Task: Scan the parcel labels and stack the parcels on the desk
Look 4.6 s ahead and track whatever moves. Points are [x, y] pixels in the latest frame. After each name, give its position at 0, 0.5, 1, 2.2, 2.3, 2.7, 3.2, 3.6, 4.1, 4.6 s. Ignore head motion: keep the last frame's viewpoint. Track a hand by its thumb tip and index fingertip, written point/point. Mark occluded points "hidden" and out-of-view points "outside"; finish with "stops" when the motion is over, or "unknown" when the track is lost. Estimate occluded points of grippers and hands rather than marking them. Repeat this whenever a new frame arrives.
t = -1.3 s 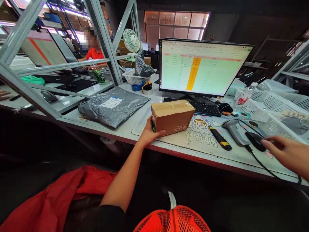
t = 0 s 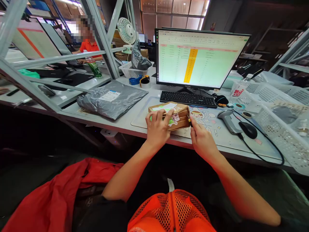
brown cardboard box: [174, 116] [160, 106] [168, 113] [171, 115] [171, 117] [170, 119] [169, 115] [176, 115] [174, 113] [175, 119]
black and yellow utility knife: [191, 122] [222, 132] [205, 112] [199, 99] [175, 99] [154, 104] [212, 126] [214, 133] stops
left hand: [165, 128]/[173, 111] [156, 122]/[141, 105] [160, 122]/[151, 106] [159, 124]/[154, 107] [159, 125]/[154, 107] [158, 125]/[155, 106] [157, 120]/[150, 99] [176, 116]/[171, 109] [175, 117]/[170, 113] [173, 112]/[170, 105]
right hand: [192, 128]/[190, 116] [214, 135]/[215, 125] [191, 100]/[195, 108] [191, 102]/[193, 102] [174, 101]/[174, 100] [161, 105]/[160, 107] [211, 126]/[210, 126] [194, 110]/[194, 106] [174, 94]/[178, 98] [171, 100]/[176, 105]

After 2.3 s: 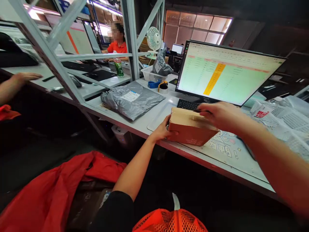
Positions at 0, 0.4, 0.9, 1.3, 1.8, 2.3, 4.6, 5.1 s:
brown cardboard box: [192, 128] [191, 130] [194, 127] [199, 127] [196, 124] [195, 130] hidden hidden
black and yellow utility knife: [203, 111] [179, 112] [233, 144] [236, 154] stops
white product box: hidden hidden hidden hidden [195, 117] hidden hidden [186, 117]
left hand: [179, 134]/[174, 114] [179, 134]/[176, 113] [182, 130]/[176, 106] [200, 128]/[195, 120] [200, 129]/[194, 124] [198, 124]/[195, 116] unknown
right hand: [202, 113]/[200, 112] [186, 114]/[184, 116] [231, 145]/[230, 144] [219, 125]/[217, 120] [198, 105]/[201, 109] [192, 110]/[196, 115] unknown

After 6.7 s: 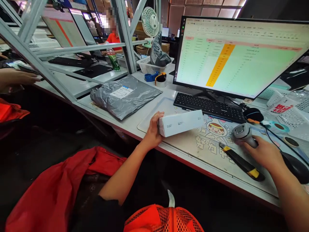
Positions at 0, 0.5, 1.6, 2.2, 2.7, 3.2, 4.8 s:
gray barcode scanner: [244, 135] [250, 141] [253, 144] [253, 144] [253, 144] [253, 144] hidden
gray poly mailer with label: [125, 95] [125, 95] [125, 95] [125, 95] [121, 94] [125, 96] [170, 134]
left hand: [168, 133]/[163, 115] [169, 136]/[168, 122] [163, 131]/[161, 115] [168, 129]/[168, 123] [141, 112]/[136, 100] [129, 113]/[127, 113] [210, 197]/[207, 170]
right hand: [239, 141]/[247, 139] [246, 126]/[249, 121] [193, 141]/[190, 115] unknown

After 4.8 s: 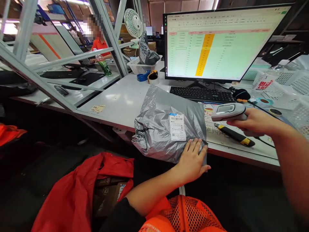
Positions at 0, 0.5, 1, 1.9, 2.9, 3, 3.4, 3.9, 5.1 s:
black and yellow utility knife: [235, 135] [235, 135] [235, 135] [235, 135] [243, 128] [241, 127] [194, 128] [222, 124] [242, 133]
gray barcode scanner: hidden [238, 111] hidden hidden [257, 123] stops
gray poly mailer with label: [170, 124] [170, 127] [170, 127] [170, 131] [187, 128] [185, 128] [182, 126] [187, 125] [168, 127]
left hand: [211, 167]/[206, 146] [217, 214]/[211, 173] [213, 192]/[210, 157] [167, 159]/[177, 138] [169, 117]/[165, 107] [174, 120]/[170, 114] [172, 114]/[171, 115] [173, 114]/[172, 116] [138, 88]/[137, 86]

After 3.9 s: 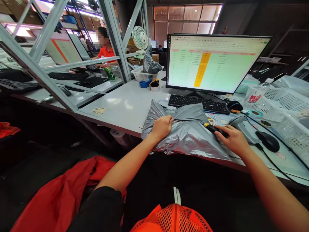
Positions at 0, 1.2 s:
black and yellow utility knife: [216, 131] [234, 139]
gray poly mailer with label: [184, 131] [167, 131]
left hand: [172, 120]/[171, 121] [141, 94]/[140, 92]
right hand: [216, 133]/[215, 127] [186, 168]/[192, 174]

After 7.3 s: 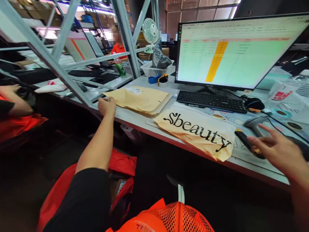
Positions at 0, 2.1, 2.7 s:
large yellow bag with label: [138, 99] [124, 97] [124, 97]
cream Sbeauty bag: [197, 131] [159, 81] [196, 126]
left hand: [125, 91]/[123, 96] [152, 87]/[156, 96] [193, 142]/[198, 131]

